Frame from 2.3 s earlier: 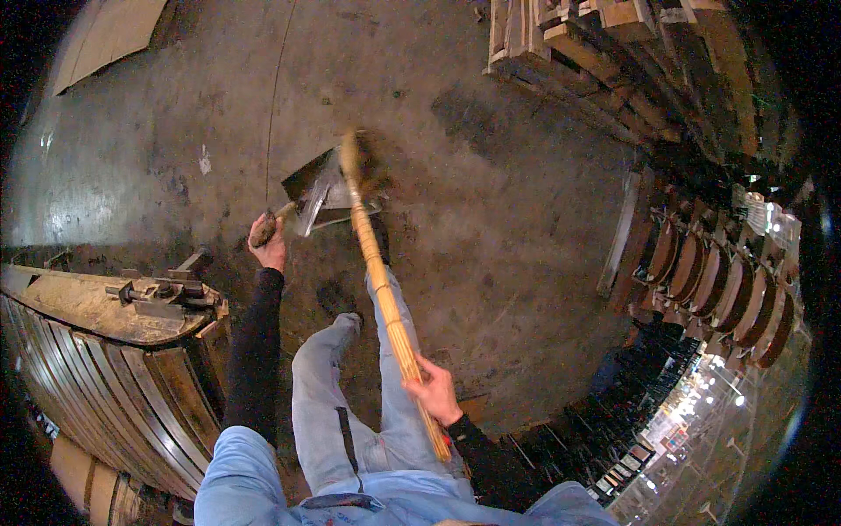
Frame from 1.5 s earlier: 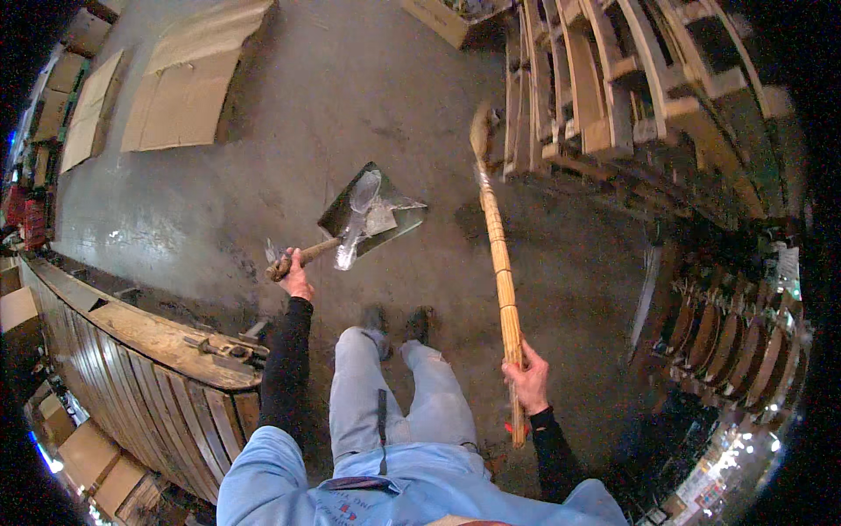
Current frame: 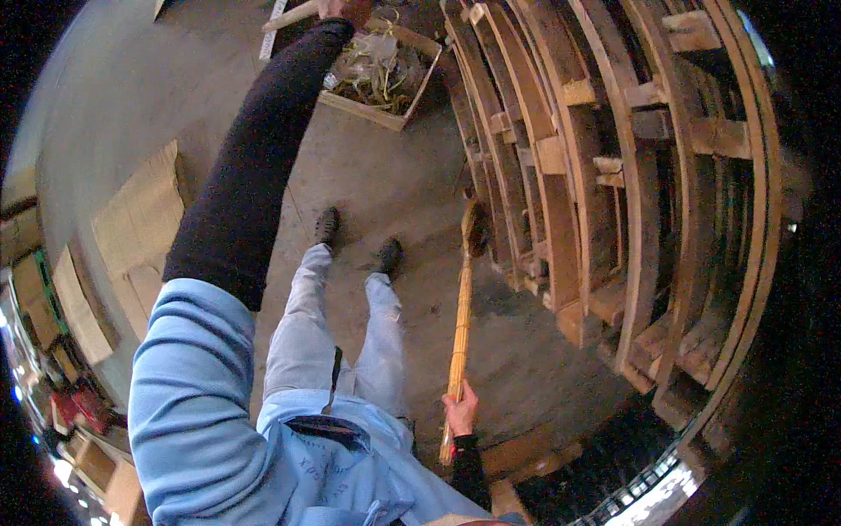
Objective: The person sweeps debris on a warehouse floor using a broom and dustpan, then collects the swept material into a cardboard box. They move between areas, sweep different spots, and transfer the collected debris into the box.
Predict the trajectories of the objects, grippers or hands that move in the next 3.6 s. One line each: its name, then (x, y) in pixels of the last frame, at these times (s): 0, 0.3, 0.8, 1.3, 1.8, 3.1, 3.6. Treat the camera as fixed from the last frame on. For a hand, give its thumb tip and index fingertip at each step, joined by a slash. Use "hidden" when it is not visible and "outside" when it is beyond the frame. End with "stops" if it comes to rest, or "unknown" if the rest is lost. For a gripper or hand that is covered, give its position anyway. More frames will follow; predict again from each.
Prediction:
straw broom with yellow handle: (464, 309) (439, 304) (429, 289) (423, 282) (412, 313) (232, 277) (295, 234)
green metal dustpan with wooden handle: (289, 18) (264, 15) (266, 16) (263, 33) (224, 74) (194, 303) (186, 292)
left hand: outside outside outside (260, 17)/outside (129, 105)/(121, 105) (152, 341)/(146, 337) (143, 327)/(136, 318)
right hand: (445, 395)/(459, 377) (412, 386)/(428, 370) (395, 379)/(420, 364) (403, 345)/(419, 326) (379, 396)/(398, 380) (261, 326)/(257, 310) (316, 289)/(318, 280)

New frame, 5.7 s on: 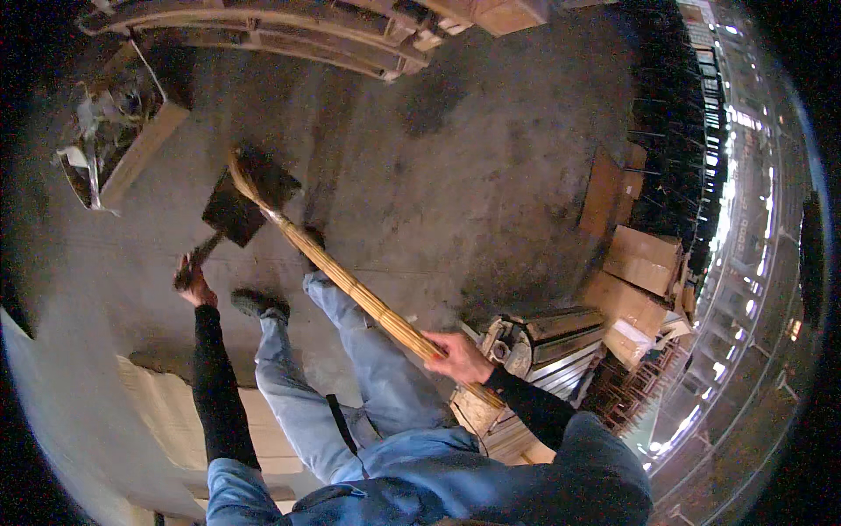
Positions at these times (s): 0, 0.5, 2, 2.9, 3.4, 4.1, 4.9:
straw broom with yellow handle: (339, 276) (418, 242) (238, 134) hidden hidden hidden hidden
green metal dustpan with wooden handle: (244, 201) (173, 242) hidden (116, 476) (126, 451) (106, 481) (103, 505)
left hand: (190, 266)/(185, 251) (99, 336)/(94, 324) unknown
right hand: (427, 365)/(423, 332) (447, 306)/(446, 294) (298, 160)/(314, 160) (18, 300)/(21, 278) unknown

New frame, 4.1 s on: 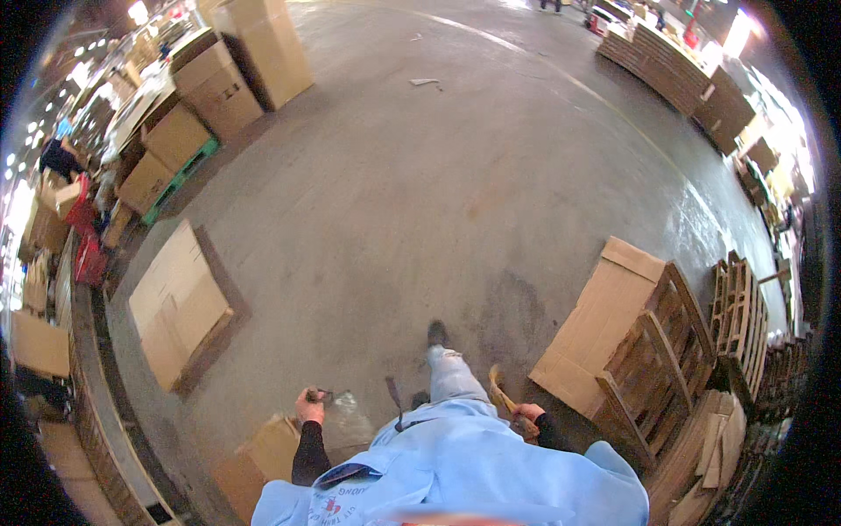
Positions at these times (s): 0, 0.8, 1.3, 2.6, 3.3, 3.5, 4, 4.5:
straw broom with yellow handle: (505, 398) (487, 207) (467, 161) (407, 31) (407, 9) (391, 10) (395, 13) (416, 18)
green metal dustpan with wooden handle: (342, 416) (320, 222) (340, 131) (335, 62) (364, 50) (368, 43) (353, 15) (363, 20)
grey triangular scrap: (423, 82) (423, 82) (423, 82) (406, 63) (407, 40) (405, 48) stops
left hand: (319, 393)/(314, 394) (306, 202)/(300, 200) (325, 131)/(323, 131) (311, 57)/(304, 62) (347, 48)/(346, 48) (352, 43)/(350, 43) (347, 14)/(346, 14) (354, 19)/(353, 18)
right hand: (512, 410)/(510, 412) (488, 217)/(486, 221) (470, 155)/(471, 154) (406, 29)/(408, 30) (416, 12)/(416, 13) (406, 10)/(404, 12) (407, 14)/(407, 14) (418, 17)/(417, 18)

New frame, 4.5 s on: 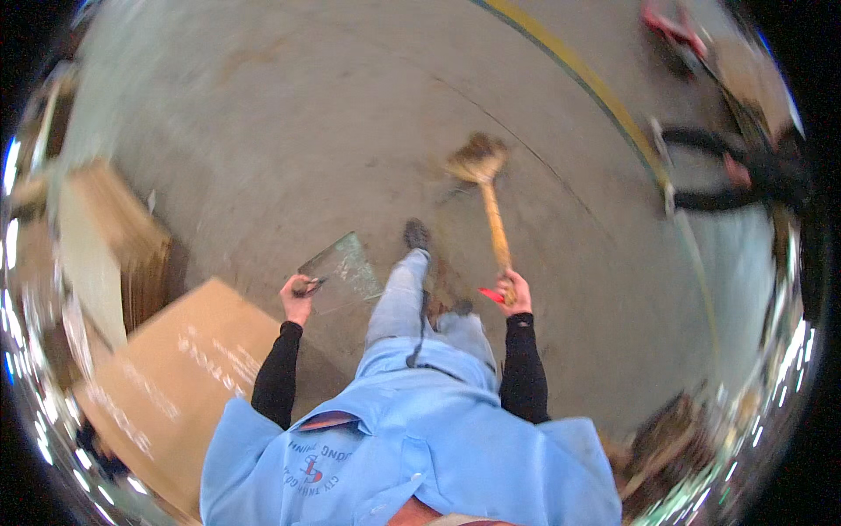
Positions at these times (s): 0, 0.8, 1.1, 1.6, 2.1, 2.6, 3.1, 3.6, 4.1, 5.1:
straw broom with yellow handle: (491, 210) (619, 325) (634, 333) (621, 273) (537, 272) (633, 288) (679, 226) (653, 168) (589, 180) (564, 169)
green metal dustpan with wooden handle: (336, 275) (325, 275) (348, 334) (392, 370) (400, 290) (403, 302) (462, 305) (487, 277) (507, 280) (488, 265)
left hand: (312, 283)/(305, 282) (269, 295)/(267, 292) (306, 351)/(297, 348) (354, 386)/(352, 382) (367, 320)/(366, 318) (356, 321)/(351, 318) (413, 324)/(394, 316) (455, 325)/(448, 317) (479, 326)/(470, 328) (492, 292)/(489, 295)
right hand: (508, 270)/(506, 273) (594, 350)/(596, 347) (624, 330)/(623, 331) (602, 317)/(605, 306) (558, 351)/(560, 329) (609, 333)/(609, 329) (670, 228)/(669, 231) (648, 203)/(649, 195) (621, 245)/(617, 229) (645, 204)/(633, 186)

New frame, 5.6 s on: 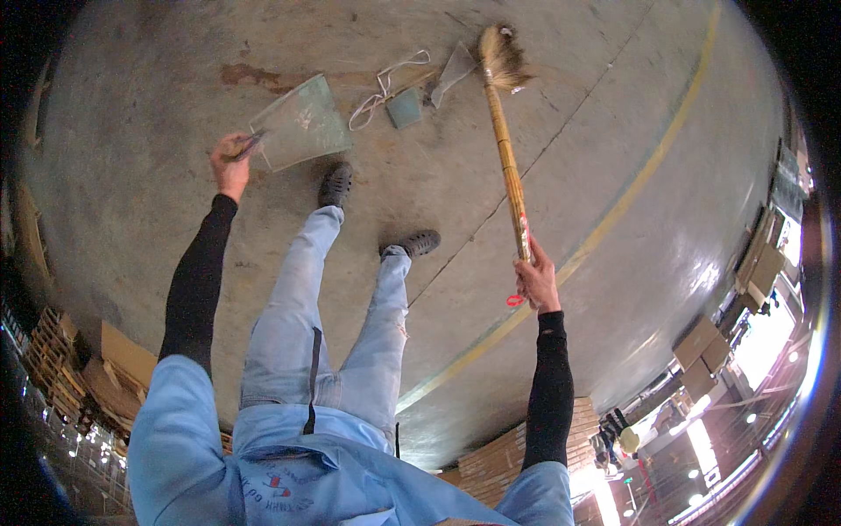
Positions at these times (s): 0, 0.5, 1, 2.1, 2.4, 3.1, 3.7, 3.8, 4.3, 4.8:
straw broom with yellow handle: (506, 151) (374, 191) (451, 211) (401, 259) (342, 234) (427, 107) (365, 161) (372, 133) outside outside
green metal dustpan with wooden handle: (298, 125) (308, 111) (315, 113) (301, 121) (292, 118) (303, 106) (287, 95) (283, 85) (204, 95) (161, 175)
grey triangular scrap: (455, 68) (455, 68) (455, 68) (455, 68) (455, 68) (309, 103) (307, 81) (307, 77) (203, 98) (168, 188)
white string loop: (388, 87) (388, 87) (388, 87) (388, 87) (388, 87) (312, 97) (298, 107) (290, 102) (229, 126) (201, 195)
blue-grey square scrap: (403, 108) (403, 108) (403, 108) (403, 108) (375, 101) (321, 91) (310, 75) (303, 62) (191, 84) (135, 170)
left hand: (248, 144)/(245, 138) (273, 122)/(270, 117) (273, 132)/(274, 125) (258, 160)/(257, 146) (260, 151)/(257, 140) (256, 151)/(254, 150) (246, 151)/(244, 151) (239, 159)/(236, 157) (220, 200)/(217, 197) (213, 267)/(210, 265)
right hand: (517, 265)/(525, 237) (437, 331)/(439, 297) (475, 420)/(494, 384) (394, 407)/(407, 375) (362, 387)/(374, 350) (496, 290)/(505, 247) (510, 376)/(526, 329) (544, 362)/(553, 328) (666, 118)/(633, 95) outside

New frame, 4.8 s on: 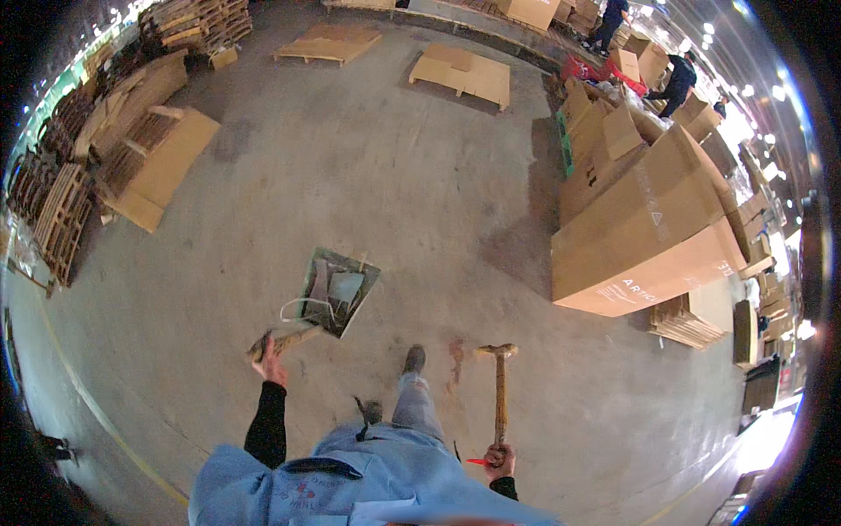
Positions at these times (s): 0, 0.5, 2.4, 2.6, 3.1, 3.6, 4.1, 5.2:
straw broom with yellow handle: (501, 398) (478, 285) (313, 64) (281, 49) (251, 35) (252, 29) (256, 18) (251, 19)
green metal dustpan with wooden handle: (334, 295) (299, 274) (224, 64) (220, 55) (214, 39) (212, 33) (207, 38) (205, 35)
grey triangular scrap: (318, 287) (298, 242) (222, 29) (218, 26) (214, 13) (214, 8) hidden hidden
white string loop: (307, 310) (292, 271) (218, 53) (214, 48) (209, 34) (211, 28) hidden (220, 35)
blue-grey square scrap: (346, 285) (309, 259) (228, 60) (223, 52) (217, 34) (216, 25) (214, 30) hidden
left hand: (265, 344)/(262, 334) (246, 320)/(239, 321) (198, 74)/(194, 81) (195, 65)/(191, 71) (193, 45)/(191, 48) (202, 27)/(197, 32) (216, 29)/(212, 29) (217, 33)/(214, 33)
right hand: (504, 441)/(500, 445) (489, 321)/(489, 327) (320, 62)/(318, 61) (289, 46)/(289, 45) (261, 33)/(261, 33) (258, 27)/(256, 28) (260, 16)/(259, 17) (258, 15)/(258, 15)

